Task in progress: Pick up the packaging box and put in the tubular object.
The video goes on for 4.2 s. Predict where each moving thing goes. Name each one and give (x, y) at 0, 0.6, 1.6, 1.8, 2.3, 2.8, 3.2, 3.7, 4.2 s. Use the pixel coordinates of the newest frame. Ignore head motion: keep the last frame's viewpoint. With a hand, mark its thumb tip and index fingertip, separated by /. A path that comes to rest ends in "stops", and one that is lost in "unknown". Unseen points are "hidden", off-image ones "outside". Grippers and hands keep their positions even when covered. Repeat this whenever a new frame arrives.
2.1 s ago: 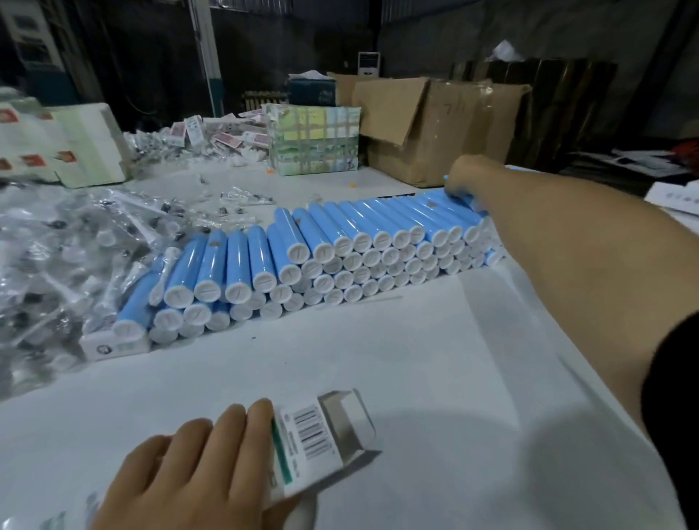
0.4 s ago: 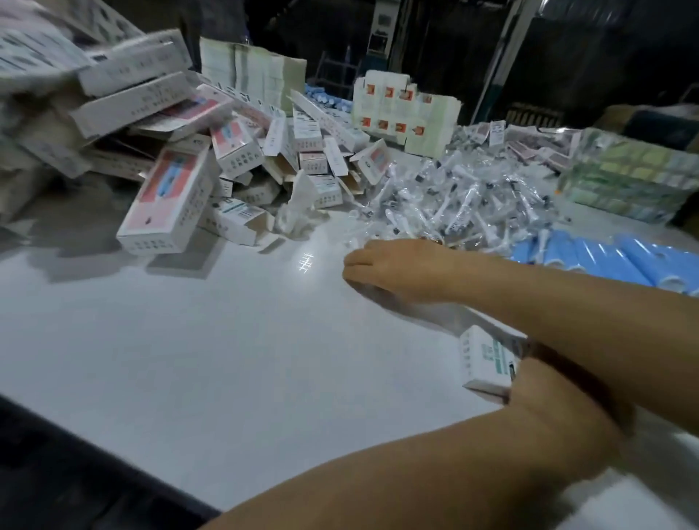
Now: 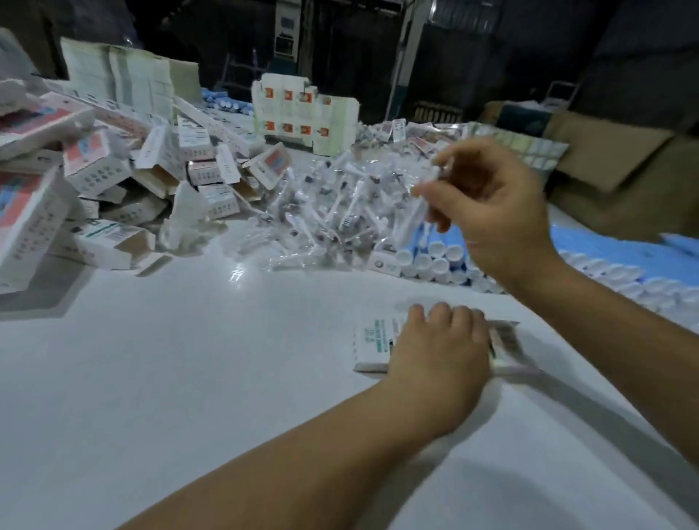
white toothbrush packaging box: (431, 346) (440, 340) (436, 333) (436, 336) (437, 341) (451, 336) (451, 344) (454, 344) (447, 338)
plastic-wrapped brush head: (415, 210) (540, 319) hidden hidden hidden hidden hidden hidden hidden
left hand: (470, 345)/(465, 306) (504, 359)/(471, 293) (489, 354)/(456, 298) (497, 362)/(463, 298) (491, 366)/(463, 308) (510, 355)/(474, 292) (507, 368)/(487, 292) (507, 365)/(475, 297) (511, 362)/(488, 281)
right hand: (422, 182)/(435, 168) (550, 308)/(560, 315) (524, 327)/(529, 292) (512, 323)/(515, 296) (513, 331)/(505, 333) (526, 313)/(520, 303) (540, 314)/(503, 312) (541, 321)/(529, 312) (533, 327)/(511, 313)

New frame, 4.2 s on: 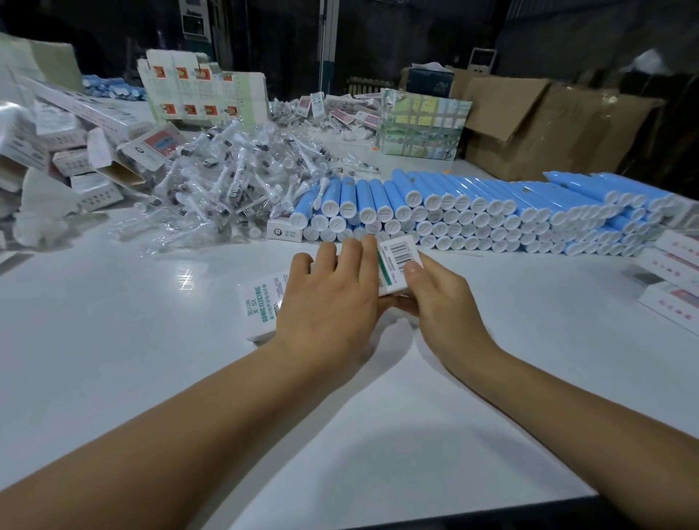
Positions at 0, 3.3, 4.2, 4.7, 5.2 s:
left hand: (390, 298)/(360, 226) (391, 327)/(408, 314) unknown
right hand: (407, 263)/(385, 252) (404, 305)/(390, 307) unknown

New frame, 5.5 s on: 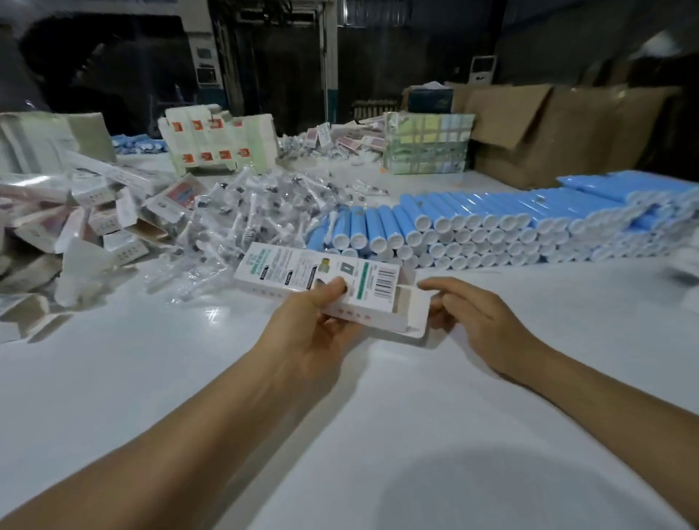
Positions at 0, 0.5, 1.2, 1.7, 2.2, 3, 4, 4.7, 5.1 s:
white toothbrush packaging box: (325, 284) (367, 294) (333, 344) (344, 343) (333, 335) (341, 344) (328, 336) (331, 333) (316, 325)
blue tubular toothbrush handle: hidden hidden (412, 210) (406, 217) (477, 272) hidden hidden hidden hidden
plastic-wrapped brush head: hidden hidden hidden hidden hidden hidden (419, 231) (428, 286) hidden
left hand: (350, 291)/(347, 285) (348, 281)/(329, 277) (403, 360)/(374, 312) (400, 370)/(375, 317) (402, 340)/(365, 305) (406, 339)/(380, 292) (402, 332)/(374, 291) (398, 337)/(360, 296) (391, 316)/(352, 268)
right hand: (442, 297)/(416, 294) (430, 297)/(419, 295) (438, 212)/(424, 223) (394, 201)/(400, 202) (479, 252)/(520, 221) (365, 226)/(362, 237) (433, 203)/(438, 205) (454, 274)/(460, 278) (456, 275)/(445, 286)

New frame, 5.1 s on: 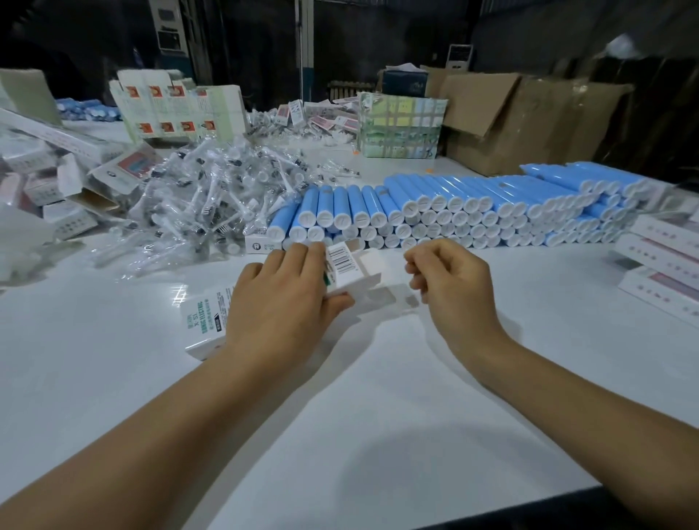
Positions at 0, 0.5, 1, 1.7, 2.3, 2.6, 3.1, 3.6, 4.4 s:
white toothbrush packaging box: (275, 301) (281, 305) (299, 319) (306, 307) (305, 314) (295, 311) (307, 320) (296, 311) (276, 221)
left hand: (351, 291)/(314, 243) (347, 304)/(314, 255) (365, 321)/(331, 275) (376, 307)/(337, 262) (374, 325)/(338, 273) (375, 312)/(338, 266) (393, 323)/(351, 277) (372, 312)/(334, 262) (285, 168)/(305, 180)
right hand: (416, 251)/(404, 262) (375, 277)/(379, 243) (377, 285)/(371, 299) (368, 266)/(355, 256) (376, 266)/(340, 263) (378, 270)/(360, 251) (390, 281)/(370, 256) (366, 286)/(353, 264) (350, 290)/(358, 225)

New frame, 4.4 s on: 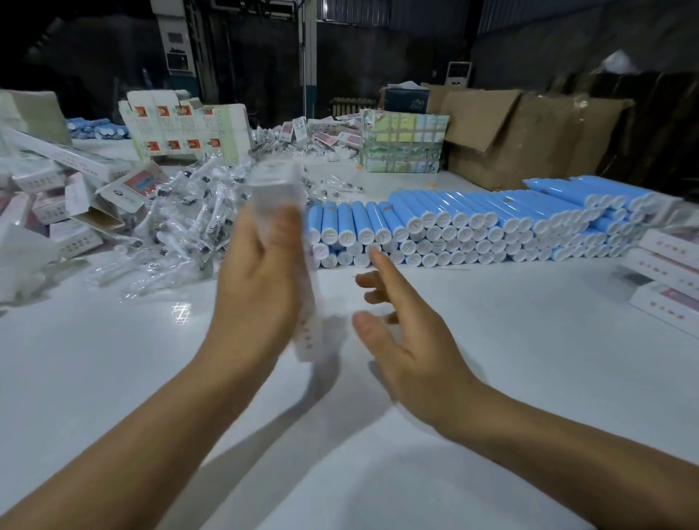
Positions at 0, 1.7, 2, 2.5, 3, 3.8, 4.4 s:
white toothbrush packaging box: (286, 257) outside outside hidden hidden hidden hidden
white toothbrush packaging box: hidden hidden hidden outside outside (97, 346) (309, 353)
left hand: (292, 192)/(311, 202) (350, 346)/(368, 331) (353, 343)/(371, 339) (350, 342)/(369, 333) unknown
right hand: (358, 313)/(365, 246) outside (499, 250)/(482, 247) (386, 334)/(371, 341) unknown

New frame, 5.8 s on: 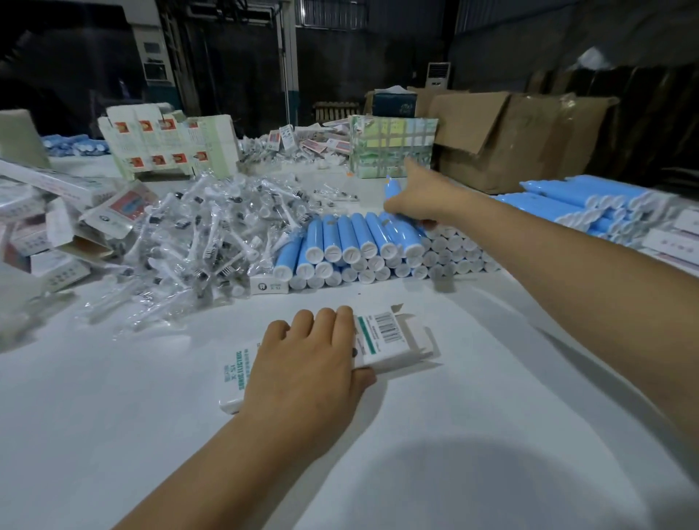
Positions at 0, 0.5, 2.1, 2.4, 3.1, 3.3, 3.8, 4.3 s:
white toothbrush packaging box: (319, 358) (311, 355) hidden hidden (312, 353) (317, 349) (298, 341) (314, 350)
blue tubular toothbrush handle: (402, 219) (432, 291) hidden hidden hidden hidden hidden hidden
left hand: (378, 360)/(348, 303) (371, 351)/(333, 302) unknown
right hand: (387, 206)/(402, 166) (435, 288)/(474, 244) unknown

